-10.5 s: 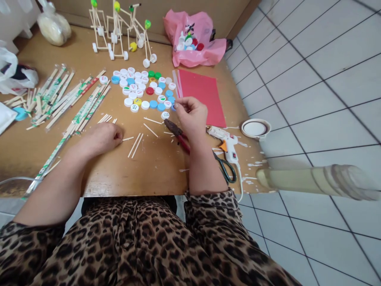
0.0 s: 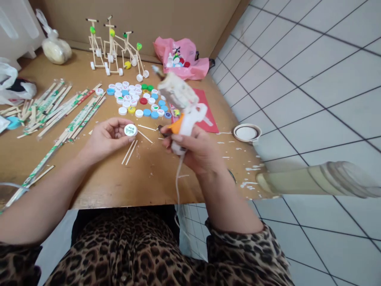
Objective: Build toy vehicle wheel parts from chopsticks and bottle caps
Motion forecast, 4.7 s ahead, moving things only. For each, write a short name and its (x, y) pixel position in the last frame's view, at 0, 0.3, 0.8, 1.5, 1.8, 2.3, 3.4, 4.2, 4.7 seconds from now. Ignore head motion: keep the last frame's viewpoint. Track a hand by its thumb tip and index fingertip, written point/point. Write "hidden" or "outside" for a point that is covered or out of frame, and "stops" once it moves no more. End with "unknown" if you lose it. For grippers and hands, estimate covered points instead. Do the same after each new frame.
white bottle cap with green print: (130, 130) (132, 130) (131, 129) (132, 132) (132, 129) (112, 115) stops
white hot glue gun with orange trigger: (185, 107) (157, 109) (157, 114) (161, 117) (160, 117) (157, 124) (148, 132) stops
left hand: (138, 139)/(132, 127) (140, 139)/(134, 126) (138, 136)/(136, 121) (139, 142)/(138, 125) (137, 134)/(135, 123) (114, 107)/(113, 111) (103, 93)/(113, 110) (105, 95)/(112, 111) (109, 98)/(111, 109)
right hand: (167, 135)/(169, 128) (138, 133)/(143, 128) (137, 134)/(139, 134) (145, 135)/(141, 135) (143, 137)/(141, 140) (146, 144)/(143, 138) (142, 149)/(135, 144) stops

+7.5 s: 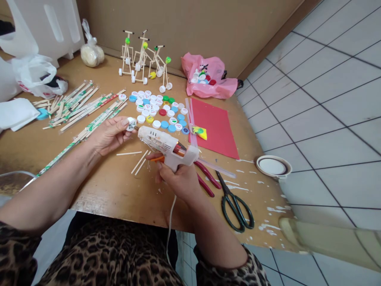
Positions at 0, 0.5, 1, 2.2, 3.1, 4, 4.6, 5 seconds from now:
white bottle cap with green print: (131, 124) (132, 123) (131, 121) (140, 129) (133, 129) (155, 146) (165, 144) (157, 149)
white hot glue gun with orange trigger: (167, 146) (166, 145) (167, 142) (179, 143) hidden (246, 180) stops
short cut chopstick piece: (129, 153) (129, 153) (129, 153) (129, 153) (129, 153) (136, 150) (140, 148) (148, 153)
left hand: (136, 121)/(132, 124) (136, 121)/(134, 123) (139, 127)/(134, 116) (146, 136)/(141, 123) (132, 127)/(139, 125) (150, 148)/(142, 146) (139, 152)/(134, 154) (157, 156)/(151, 155)
right hand: (155, 164)/(147, 152) (156, 165)/(147, 151) (156, 159)/(146, 150) (174, 162)/(164, 156) unknown

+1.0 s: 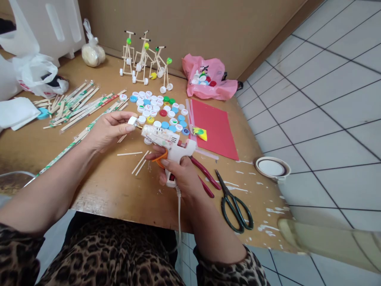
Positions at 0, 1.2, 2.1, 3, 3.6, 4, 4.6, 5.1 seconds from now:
white bottle cap with green print: (133, 122) (141, 129) (134, 130) (156, 147) (166, 145) (158, 150) (156, 152) (155, 152)
white hot glue gun with orange trigger: (168, 143) (180, 144) hidden (246, 182) stops
short cut chopstick piece: (130, 153) (130, 153) (130, 153) (136, 150) (141, 149) (149, 154) (148, 153) hidden
left hand: (140, 128)/(135, 117) (148, 137)/(143, 124) (134, 128)/(140, 126) (151, 148)/(142, 147) (140, 152)/(135, 154) (158, 157)/(152, 155) (149, 151)/(147, 157) (149, 152)/(150, 160)
right hand: (157, 160)/(147, 150) (175, 163)/(165, 157) unknown

